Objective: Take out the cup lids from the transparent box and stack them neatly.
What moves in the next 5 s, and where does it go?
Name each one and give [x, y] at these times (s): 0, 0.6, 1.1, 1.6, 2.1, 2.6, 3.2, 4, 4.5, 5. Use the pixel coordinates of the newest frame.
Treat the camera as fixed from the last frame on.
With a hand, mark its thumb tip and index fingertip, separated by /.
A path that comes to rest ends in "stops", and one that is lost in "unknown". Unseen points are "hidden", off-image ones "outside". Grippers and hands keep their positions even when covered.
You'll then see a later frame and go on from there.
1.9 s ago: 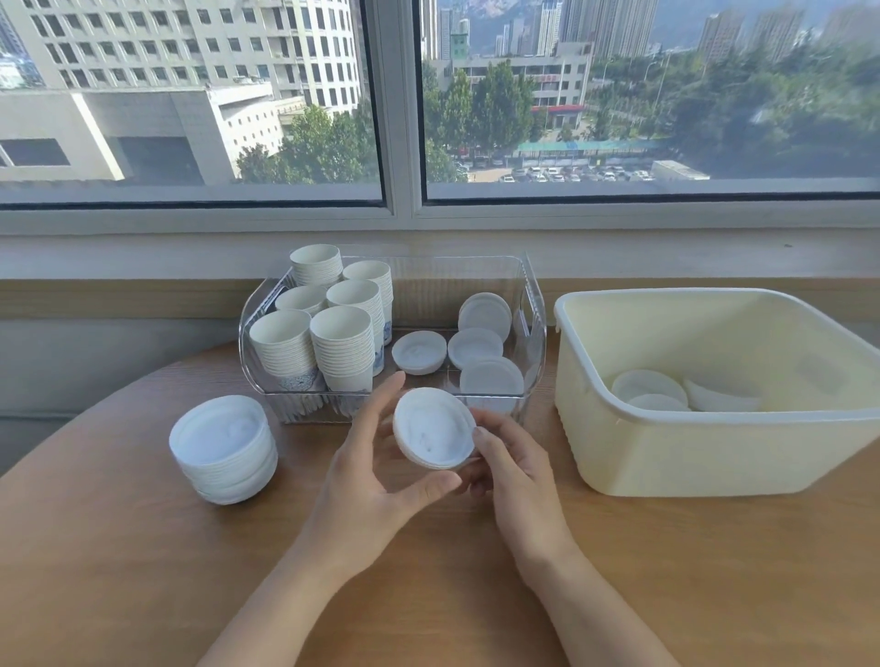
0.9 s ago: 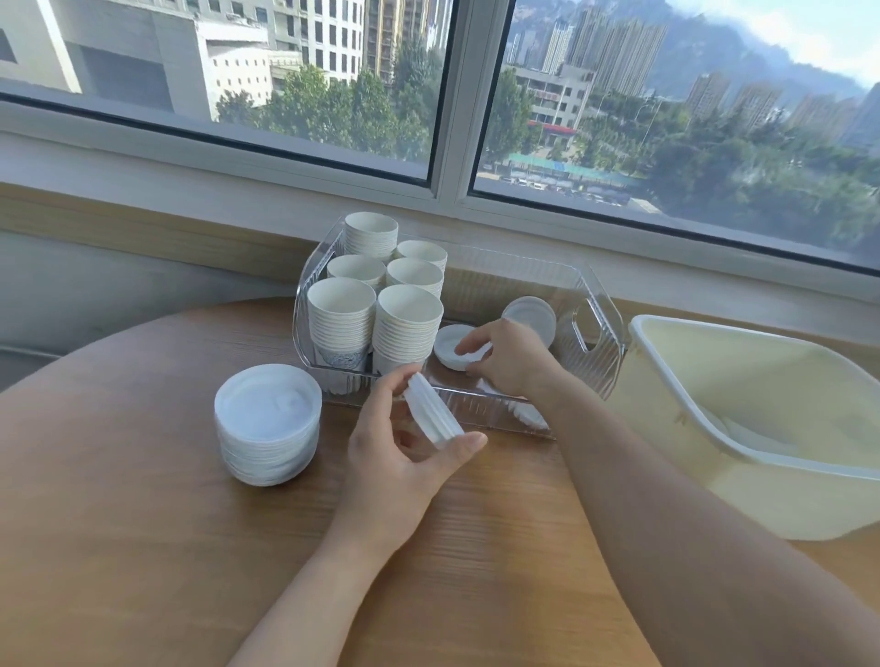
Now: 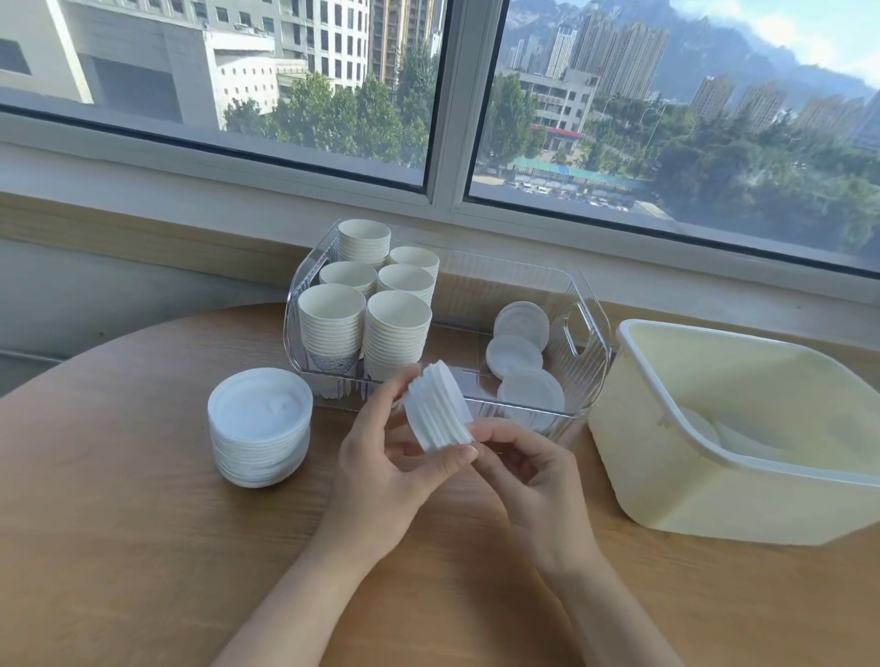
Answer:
stack of white cup lids: [432, 411] [455, 432] [460, 441] [448, 425] [441, 418] [434, 414] [433, 413] [485, 456] [474, 449] [473, 451]
white cup lid: [531, 396] [531, 396] [531, 396] [531, 396] [504, 399] [454, 382] [471, 363] hidden hidden hidden
left hand: [474, 455]/[426, 370] [489, 479]/[457, 386] [490, 486]/[468, 394] [483, 466]/[452, 379] [477, 458]/[443, 375] [472, 453]/[434, 372] [473, 452]/[434, 368] [516, 507]/[496, 409] [498, 502]/[476, 408] [500, 503]/[476, 411]
right hand: [473, 449]/[466, 437] [494, 441]/[478, 409] [492, 441]/[488, 411] [515, 381]/[499, 352] [506, 377]/[493, 350] [469, 363]/[466, 353] [500, 365]/[497, 354] [511, 443]/[501, 434] [497, 464]/[501, 408] [496, 478]/[495, 419]

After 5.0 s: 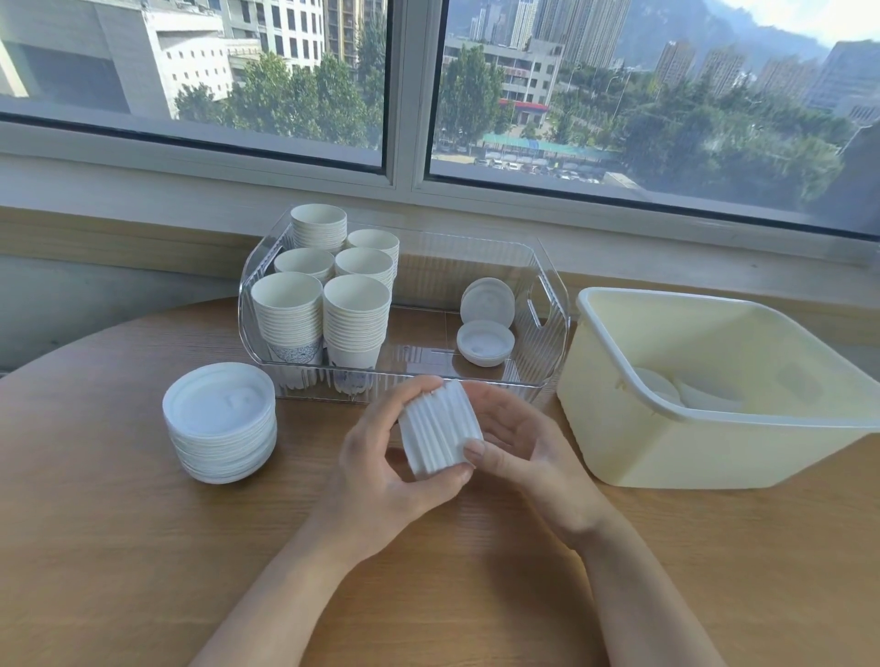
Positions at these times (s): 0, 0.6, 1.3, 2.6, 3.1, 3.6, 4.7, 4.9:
stack of white cup lids: [440, 428] [441, 430] [405, 402] [404, 399] [435, 413] [440, 425] [468, 444] [450, 445]
white cup lid: [484, 342] [484, 342] [484, 342] [469, 324] [464, 399] hidden hidden hidden
left hand: [468, 475]/[439, 388] [472, 483]/[448, 379] [444, 438]/[405, 363] [440, 435]/[401, 358] [466, 458]/[431, 371] [469, 470]/[444, 381] [500, 506]/[471, 385] [491, 499]/[463, 395]
right hand: [463, 451]/[461, 395] [464, 441]/[453, 394] [470, 368]/[471, 343] [492, 352]/[485, 353] [490, 434]/[482, 438] [491, 442]/[477, 438] [495, 443]/[484, 403] [476, 447]/[473, 402]

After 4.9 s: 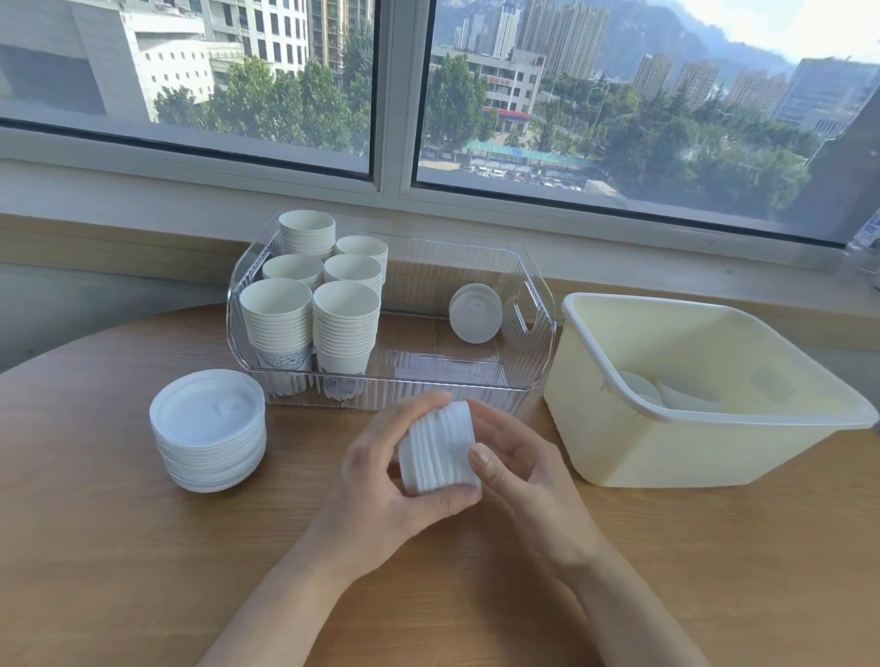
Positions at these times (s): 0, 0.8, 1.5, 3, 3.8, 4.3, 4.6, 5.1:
stack of white cup lids: [440, 448] [385, 408] [383, 409] [414, 433] [387, 425] [423, 446] [426, 452] [420, 453]
white cup lid: hidden [457, 468] [457, 468] [457, 468] [478, 430] hidden hidden hidden
white cup lid: [476, 314] [476, 314] [439, 331] hidden hidden hidden hidden hidden
left hand: [481, 501]/[453, 398] [428, 437]/[384, 368] [430, 441]/[388, 368] [464, 482]/[429, 390] [430, 468]/[403, 385] [461, 503]/[438, 406] [462, 510]/[448, 408] [464, 499]/[450, 411]
right hand: [466, 449]/[463, 406] [458, 338]/[444, 334] [451, 357]/[436, 333] [460, 458]/[447, 462] [467, 467]/[482, 396] [459, 495]/[469, 393] [465, 483]/[469, 398] [450, 486]/[456, 408]

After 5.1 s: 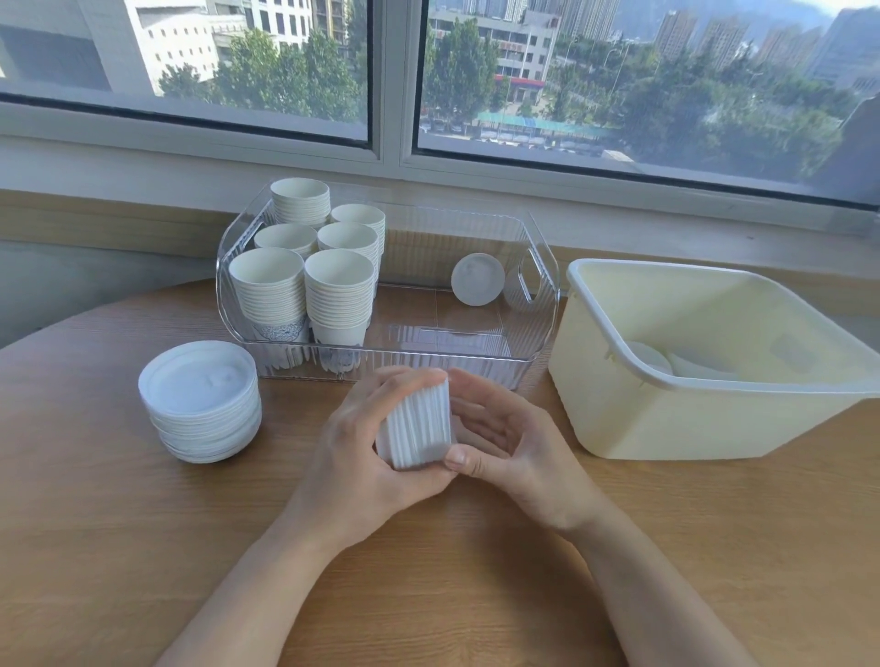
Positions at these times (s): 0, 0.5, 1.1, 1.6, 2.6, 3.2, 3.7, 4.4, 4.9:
stack of white cup lids: [415, 424] [377, 386] [374, 385] [372, 382] [372, 380] [371, 380] [369, 378] [395, 398] [411, 399]
white cup lid: [477, 279] [477, 279] [477, 279] [477, 279] [447, 286] [411, 299] [411, 311] [456, 385] [450, 388]
left hand: [460, 470]/[445, 381] [424, 421]/[392, 344] [424, 417]/[390, 343] [425, 417]/[388, 340] [423, 415]/[387, 339] [421, 414]/[385, 337] [421, 414]/[385, 339] [441, 436]/[411, 355] [442, 441]/[418, 359]
right hand: [446, 457]/[454, 379] [461, 328]/[467, 294] [460, 309]/[453, 277] [457, 314]/[453, 282] [436, 277]/[444, 256] [404, 317]/[407, 271] [398, 340]/[410, 284] [448, 430]/[465, 331] [453, 421]/[435, 392]

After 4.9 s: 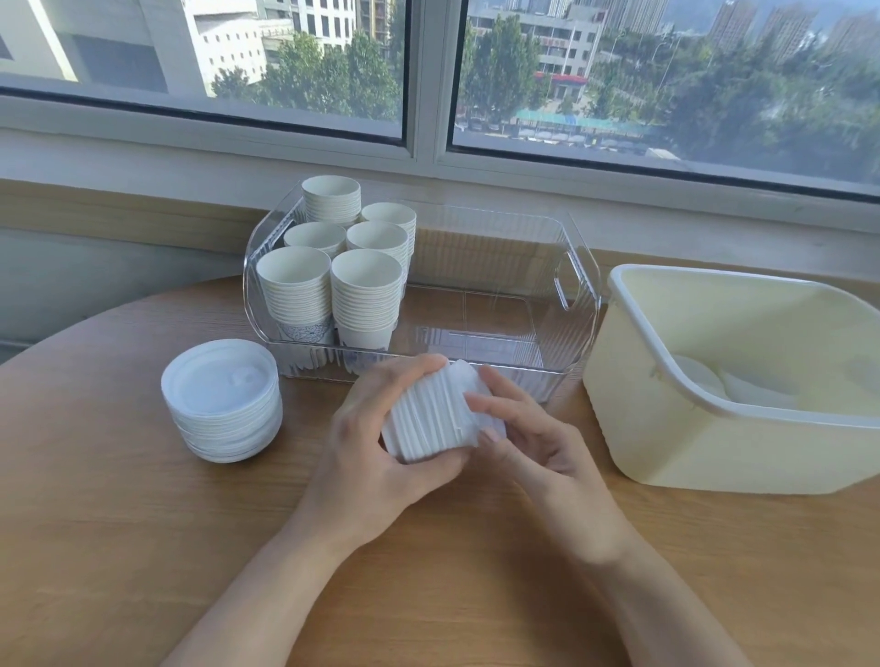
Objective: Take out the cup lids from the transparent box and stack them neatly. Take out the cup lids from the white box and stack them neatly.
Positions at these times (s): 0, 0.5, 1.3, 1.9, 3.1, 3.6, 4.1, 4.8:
stack of white cup lids: [433, 411] [436, 415] [405, 449] [345, 411] stops
cream plastic tub: [738, 380] [738, 380] [738, 380] [738, 380] [826, 400] [796, 519] outside outside
left hand: [465, 457]/[442, 368] [475, 469]/[450, 371] [417, 509]/[377, 387] [368, 495]/[305, 388] [769, 473]/[799, 358] [640, 601]/[735, 517] outside [612, 635]/[650, 549]
right hand: [477, 437]/[459, 403] [481, 445]/[481, 378] [395, 497]/[442, 393] [323, 434]/[386, 366] [855, 490]/[851, 423] outside outside [663, 664]/[602, 654]

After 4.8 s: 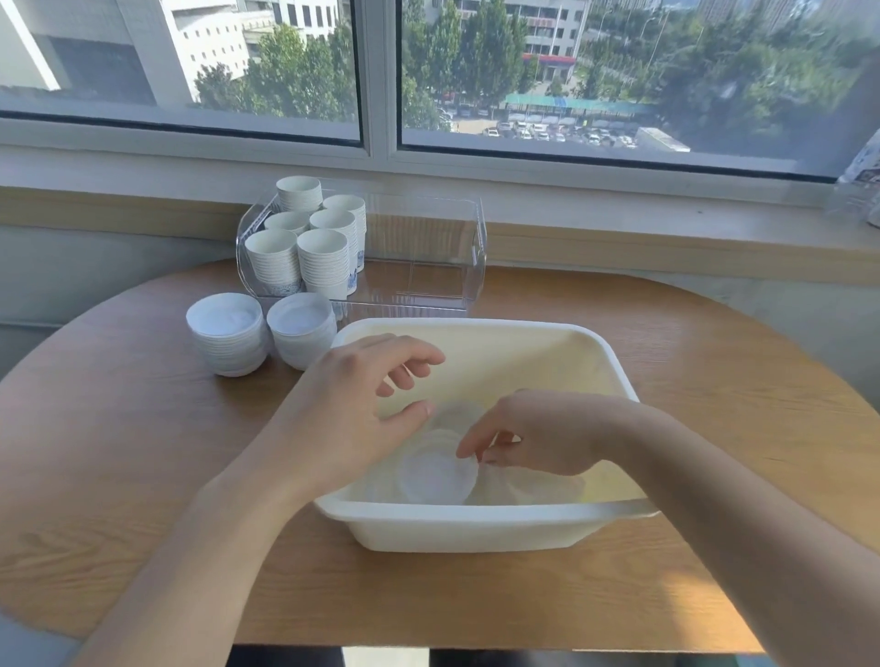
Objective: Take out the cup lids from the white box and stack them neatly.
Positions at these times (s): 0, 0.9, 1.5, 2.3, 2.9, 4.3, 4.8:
translucent white cup lid: [437, 469] [406, 377] [403, 376] [399, 370] [414, 377] [427, 378] [411, 377]
translucent white cup lid: [458, 419] [458, 419] [458, 419] [450, 365] [429, 374] hidden hidden
left hand: [426, 405]/[442, 362] [433, 418]/[417, 306] [435, 427]/[428, 329] [442, 422]/[409, 314] [459, 427]/[429, 315] [463, 459]/[444, 326] [444, 433]/[427, 330]
right hand: [482, 448]/[456, 453] [493, 410]/[466, 408] [504, 440]/[472, 434] [485, 377]/[482, 378] [462, 411]/[447, 407] [450, 424]/[431, 351] [470, 410]/[457, 384]

